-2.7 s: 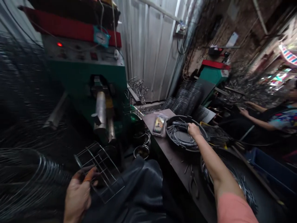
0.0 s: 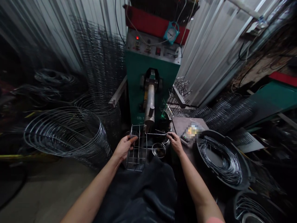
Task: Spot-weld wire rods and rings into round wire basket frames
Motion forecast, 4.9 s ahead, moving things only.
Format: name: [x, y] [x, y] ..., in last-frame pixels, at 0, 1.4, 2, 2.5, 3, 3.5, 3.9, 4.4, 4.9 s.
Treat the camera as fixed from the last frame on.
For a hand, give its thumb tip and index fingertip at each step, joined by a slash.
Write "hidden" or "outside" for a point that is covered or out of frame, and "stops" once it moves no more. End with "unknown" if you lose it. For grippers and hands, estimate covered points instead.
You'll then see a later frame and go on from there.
round wire basket frame: [137, 148] [138, 145] [137, 142] [136, 141] [136, 168] [135, 175] [138, 168] [136, 164] [133, 161]
U-shaped wire handle: [161, 138] [159, 137] [157, 133] [157, 133] [166, 148] [158, 150] [167, 154] [166, 150] [165, 146]
left hand: [138, 138]/[136, 137] [140, 136]/[137, 136] [139, 131]/[137, 132] [140, 129]/[137, 130] [131, 151]/[131, 149] [124, 209]/[138, 190] [130, 199]/[132, 182] unknown
right hand: [167, 135]/[166, 135] [161, 138]/[159, 138] [160, 134]/[158, 134] [159, 133]/[158, 133] [142, 194]/[138, 188] [164, 150]/[160, 150] [180, 139]/[184, 133] [189, 133]/[197, 123] [196, 130]/[198, 124]

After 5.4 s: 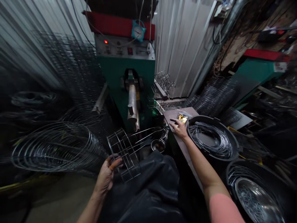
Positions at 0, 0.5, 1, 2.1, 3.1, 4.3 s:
round wire basket frame: [123, 155] [128, 154] [130, 148] [131, 146] [130, 143] [131, 141]
U-shaped wire handle: [152, 134] [146, 140] [144, 134] [146, 132] [144, 129] [144, 127]
left hand: [121, 159]/[117, 155] [125, 155]/[123, 152] [127, 147]/[125, 145] [127, 143]/[126, 143] [128, 142]/[125, 141] [126, 136]/[125, 136]
right hand: [170, 123]/[169, 120] [144, 136]/[144, 136] [143, 130]/[144, 131] [145, 131]/[147, 130] [142, 133]/[145, 133] [140, 127]/[143, 128]

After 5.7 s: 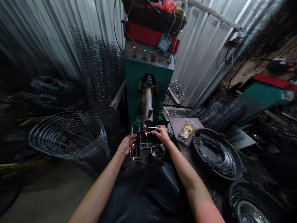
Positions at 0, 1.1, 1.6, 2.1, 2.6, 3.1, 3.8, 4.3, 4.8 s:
round wire basket frame: [140, 142] [132, 174] [147, 189] [138, 203] [136, 200] [136, 202] [139, 211] [138, 210] [138, 199]
U-shaped wire handle: [155, 131] [162, 135] [153, 149] [150, 133] [148, 139] [147, 141] [145, 139] [145, 139] [146, 132]
left hand: [136, 135]/[135, 136] [110, 165]/[120, 165] [125, 162]/[119, 138] [137, 139]/[137, 131] [136, 148]/[136, 140] [138, 146]/[137, 142] [138, 140]/[139, 137] [137, 144]/[141, 141] [138, 136]/[142, 133]
right hand: [151, 131]/[153, 132] [179, 151]/[176, 146] [168, 159]/[166, 156] [160, 136]/[157, 137] [156, 143]/[154, 141] [155, 144]/[153, 143] [154, 144]/[150, 140] [154, 144]/[149, 140] [153, 136]/[149, 133]

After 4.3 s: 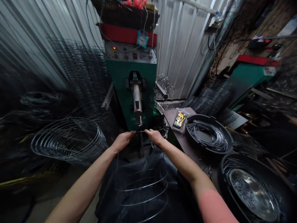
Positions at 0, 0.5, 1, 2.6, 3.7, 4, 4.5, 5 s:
round wire basket frame: [142, 189] [141, 181] [139, 181] hidden [138, 153] [138, 153] [136, 153] [139, 155]
U-shaped wire handle: [140, 131] [140, 125] [139, 126] hidden [141, 131] [143, 137] [141, 138] [146, 141]
pliers: [210, 174] [210, 174] [210, 174] [210, 174] [155, 164] [152, 158] [150, 155] [151, 154]
left hand: [132, 136]/[137, 133] [133, 129]/[136, 127] [133, 128]/[136, 128] unknown
right hand: [149, 134]/[144, 132] [147, 127]/[144, 126] [146, 127]/[143, 127] [204, 181]/[207, 177] [151, 177]/[148, 173] [150, 167]/[146, 166] [148, 163]/[143, 159] [147, 164]/[149, 164]

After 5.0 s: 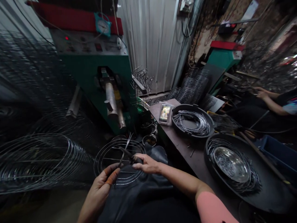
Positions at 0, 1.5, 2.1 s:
U-shaped wire handle: [127, 144] [133, 149] [134, 147]
pliers: [132, 158] [138, 160] [140, 159]
left hand: [120, 169]/[122, 162] [128, 174]/[132, 168] [128, 174]/[131, 168]
right hand: [131, 168]/[135, 166] [137, 168]/[141, 168] [139, 168]/[143, 168]

